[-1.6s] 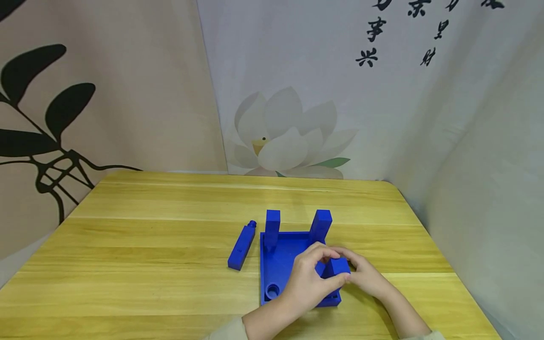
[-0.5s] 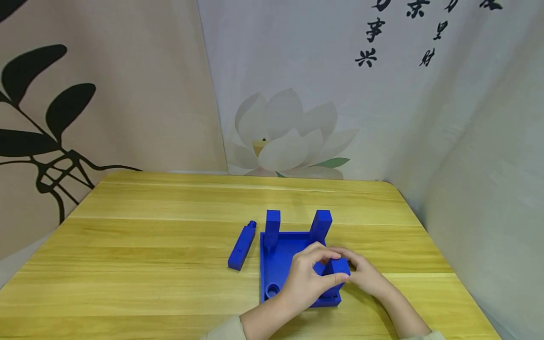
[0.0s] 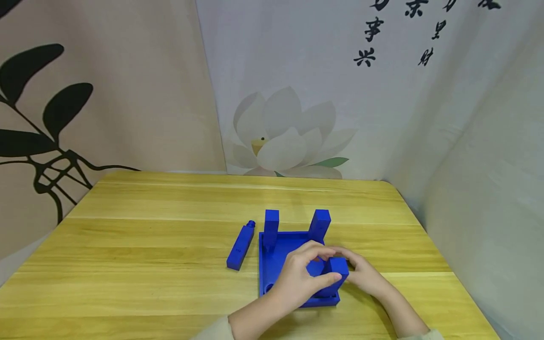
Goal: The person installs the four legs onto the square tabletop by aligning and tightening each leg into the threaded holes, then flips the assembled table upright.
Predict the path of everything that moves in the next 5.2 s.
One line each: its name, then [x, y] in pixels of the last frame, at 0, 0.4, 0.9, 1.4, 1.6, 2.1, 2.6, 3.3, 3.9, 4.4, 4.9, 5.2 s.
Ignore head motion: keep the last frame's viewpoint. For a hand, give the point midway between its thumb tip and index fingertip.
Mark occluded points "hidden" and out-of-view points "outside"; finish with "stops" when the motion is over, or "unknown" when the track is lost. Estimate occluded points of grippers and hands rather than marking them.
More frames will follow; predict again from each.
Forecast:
left hand: [335, 264] [316, 263] [290, 257] [261, 248] [253, 245] [239, 244] [234, 249] [236, 254] [235, 254] [234, 252] [228, 248] [224, 244]
right hand: [324, 260] [322, 259] [323, 260] [323, 260] [323, 259] [323, 260] [324, 260] [327, 267] [329, 275] stops

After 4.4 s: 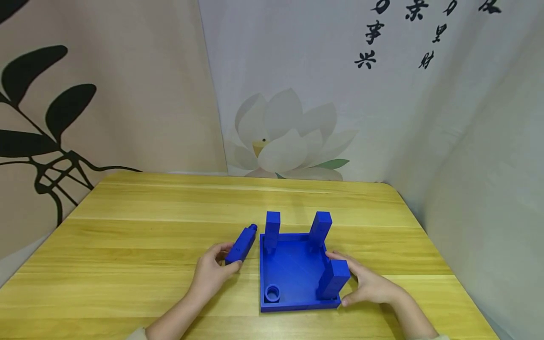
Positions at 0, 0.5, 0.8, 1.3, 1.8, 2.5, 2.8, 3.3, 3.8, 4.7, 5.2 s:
blue square table leg: [241, 246] [238, 244] [236, 243] [232, 242] [231, 239] [244, 246] [257, 251] [268, 261] [273, 270] [275, 279] [276, 280]
left hand: [234, 254] [228, 250] [224, 245] [219, 238] [217, 235] [236, 236] [251, 237] [267, 246] [274, 259] [278, 269] [279, 270]

